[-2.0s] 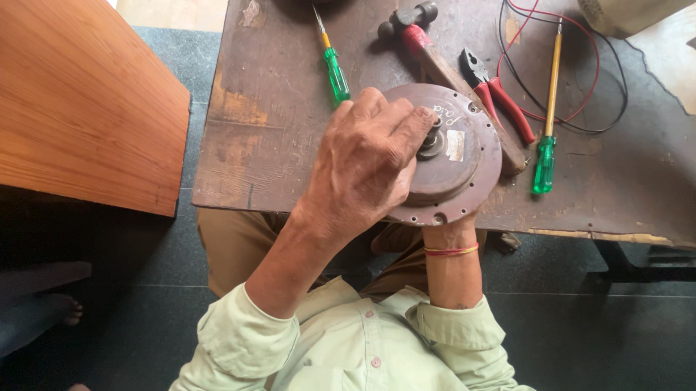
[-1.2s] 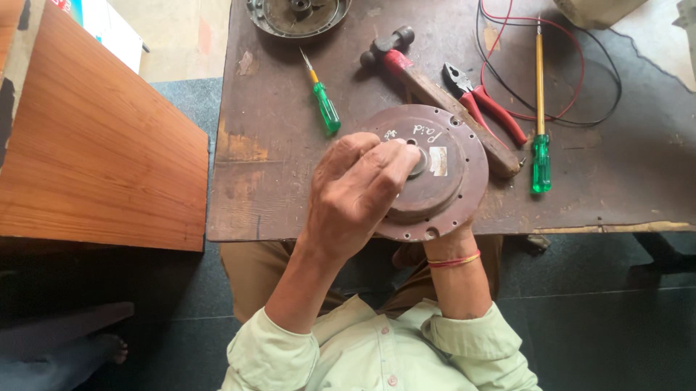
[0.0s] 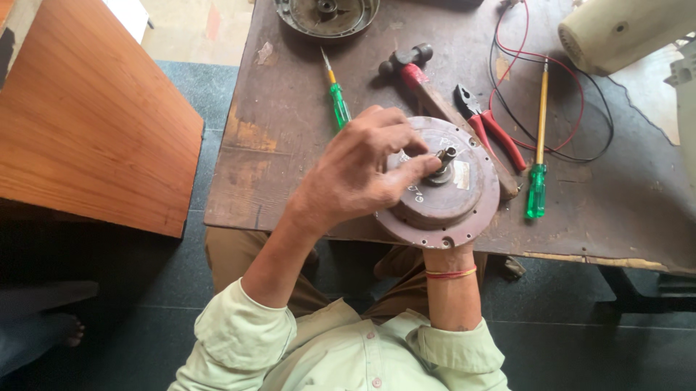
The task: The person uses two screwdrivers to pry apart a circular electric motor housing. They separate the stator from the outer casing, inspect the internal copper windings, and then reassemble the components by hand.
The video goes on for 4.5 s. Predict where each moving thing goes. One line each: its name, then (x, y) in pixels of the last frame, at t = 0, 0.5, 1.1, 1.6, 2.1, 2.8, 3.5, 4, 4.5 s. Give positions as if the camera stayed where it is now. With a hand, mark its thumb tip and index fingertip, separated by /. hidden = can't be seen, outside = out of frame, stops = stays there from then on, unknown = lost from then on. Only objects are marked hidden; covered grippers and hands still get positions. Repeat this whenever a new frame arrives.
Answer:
copper-wound stator with shaft: (440, 168) (437, 166) (448, 161) (454, 159) (453, 164) (464, 161) (458, 158) (457, 161) (440, 157)
left hand: (428, 164)/(425, 151) (427, 158)/(422, 151) (434, 165)/(439, 151) (439, 156)/(446, 140) (449, 154)/(453, 142) (443, 164)/(446, 156) (429, 171)/(439, 161) (440, 160)/(448, 138) (433, 145)/(434, 118)

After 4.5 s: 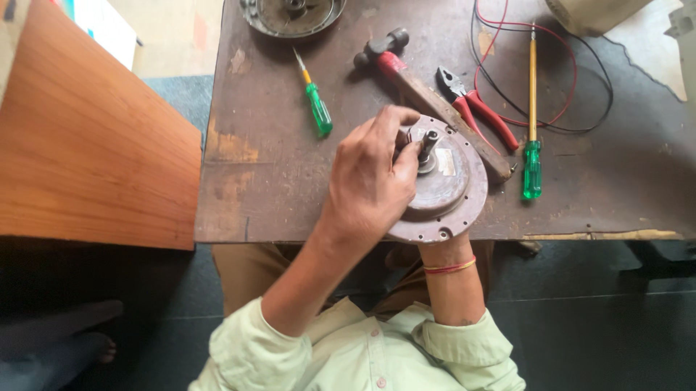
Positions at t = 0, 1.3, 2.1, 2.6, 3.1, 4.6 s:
round brown metal motor housing: (426, 178) (421, 181) (425, 187) (423, 196) (415, 196) (414, 198)
copper-wound stator with shaft: (425, 154) hidden hidden hidden (417, 175) (421, 172)
left hand: (413, 145)/(410, 117) (408, 165)/(435, 139) (428, 151)/(431, 140) (430, 151)/(437, 146) (436, 151)/(429, 139) (445, 143)/(445, 141)
right hand: (449, 155)/(425, 130) (456, 159)/(429, 135) (427, 165)/(415, 136) (385, 187)/(414, 141) (435, 165)/(411, 140) (438, 160)/(413, 137)

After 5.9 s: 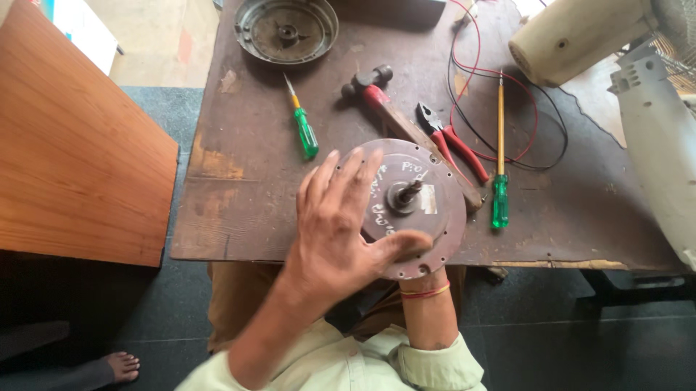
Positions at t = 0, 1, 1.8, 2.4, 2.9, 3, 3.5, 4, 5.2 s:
round brown metal motor housing: (400, 209) (331, 195) (310, 184) (304, 214) (303, 203) (305, 206) (308, 196) (298, 197) (327, 185)
copper-wound stator with shaft: (405, 195) (285, 170) (333, 190) (327, 221) (330, 208) (332, 210) (343, 195) (316, 193) (330, 177)
left hand: (425, 248)/(383, 148) (289, 169)/(303, 166) (263, 160)/(285, 159) (254, 181)/(270, 183) (277, 180)/(295, 180) (274, 182)/(296, 177) (271, 233)/(308, 186) (250, 195)/(299, 165) (296, 201)/(333, 171)
right hand: (438, 181)/(409, 156) (373, 215)/(371, 159) (331, 225)/(362, 150) (330, 239)/(338, 224) (344, 229)/(342, 218) (346, 231)/(342, 220) (345, 210)/(349, 210) (324, 193)/(337, 199) (333, 171)/(340, 168)

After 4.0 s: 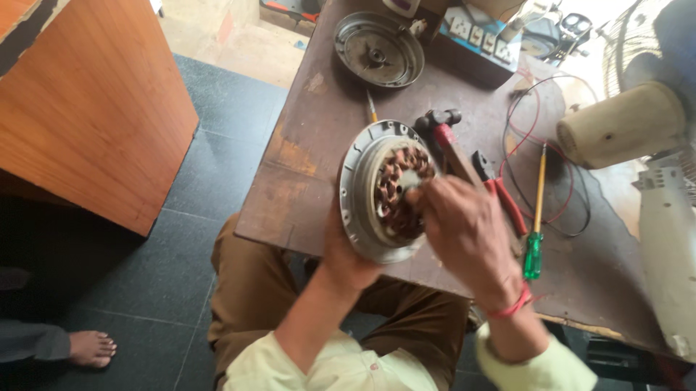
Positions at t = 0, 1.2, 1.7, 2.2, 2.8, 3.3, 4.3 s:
round brown metal motor housing: (383, 192) (396, 190) (348, 163) (336, 167) (341, 162) (337, 156) (325, 155)
copper-wound stator with shaft: (405, 192) (428, 178) (583, 175) (474, 212) (472, 210) (455, 207) (455, 207)
left hand: (339, 178)/(392, 164) (363, 196)/(403, 179) (315, 165)/(352, 154) (282, 169)/(321, 147) (286, 162)/(328, 140) (275, 167)/(317, 153) (266, 169)/(309, 145)
right hand: (418, 194)/(427, 202) (425, 177)/(431, 177) (604, 202)/(597, 191) (496, 219)/(497, 214) (501, 220)/(511, 210) (344, 196)/(347, 180) (337, 183)/(348, 173)

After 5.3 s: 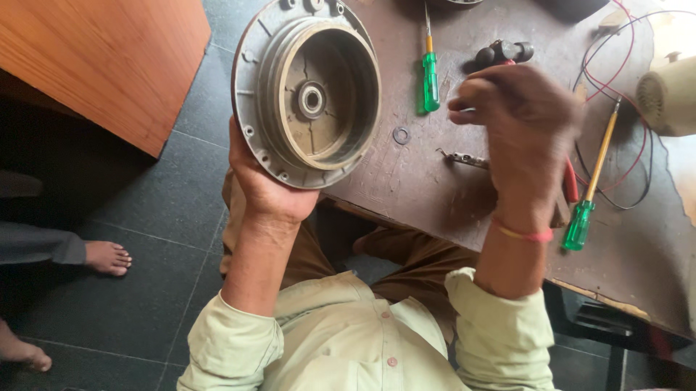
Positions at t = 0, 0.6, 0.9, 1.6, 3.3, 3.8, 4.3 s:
round brown metal motor housing: (308, 92) (338, 117) (340, 117) (351, 100) hidden hidden hidden
copper-wound stator with shaft: (478, 162) (478, 162) (478, 162) (478, 162) (478, 162) (529, 164) (513, 167)
small black spacer sleeve: hidden (340, 124) (343, 122) (352, 103) hidden hidden hidden
left hand: (237, 114)/(281, 78) (276, 127)/(315, 103) (278, 127)/(317, 104) (286, 97)/(331, 81) unknown
right hand: (461, 87)/(462, 79) (350, 137)/(345, 117) (362, 135)/(356, 101) (422, 118)/(430, 91) (537, 225)/(541, 201) (504, 162)/(549, 138) (499, 165)/(529, 151)

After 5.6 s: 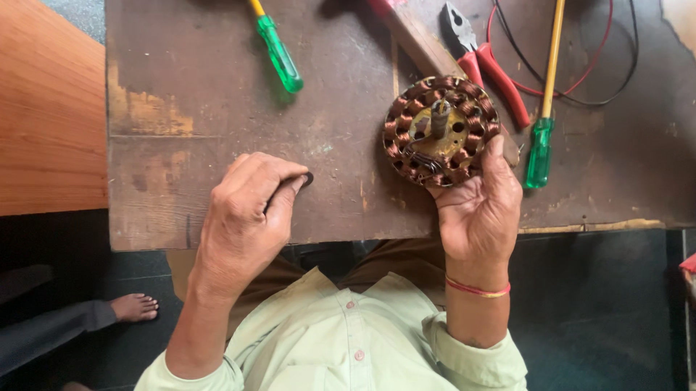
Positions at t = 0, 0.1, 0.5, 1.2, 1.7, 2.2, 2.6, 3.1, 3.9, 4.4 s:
copper-wound stator with shaft: (440, 130) (439, 132) (428, 154) (287, 210) (243, 189) (258, 192) (267, 194) (269, 185) (232, 205) (245, 209)
thin dark washer: (306, 178) (304, 180) hidden hidden (319, 188) hidden hidden hidden hidden hidden
left hand: (296, 182)/(298, 170) (295, 182)/(301, 167) (324, 184)/(322, 152) (240, 196)/(264, 192) (207, 184)/(226, 168) (224, 191)/(235, 168) (227, 191)/(244, 173) (231, 181)/(248, 172) (238, 193)/(232, 175) (239, 198)/(235, 177)
right hand: (503, 144)/(478, 118) (502, 142)/(475, 117) (493, 142)/(462, 115) (430, 153)/(392, 141) (374, 187)/(371, 174) (328, 202)/(323, 181) (331, 202)/(329, 186) (330, 203)/(329, 188) (304, 197)/(307, 198) (292, 199)/(294, 190)

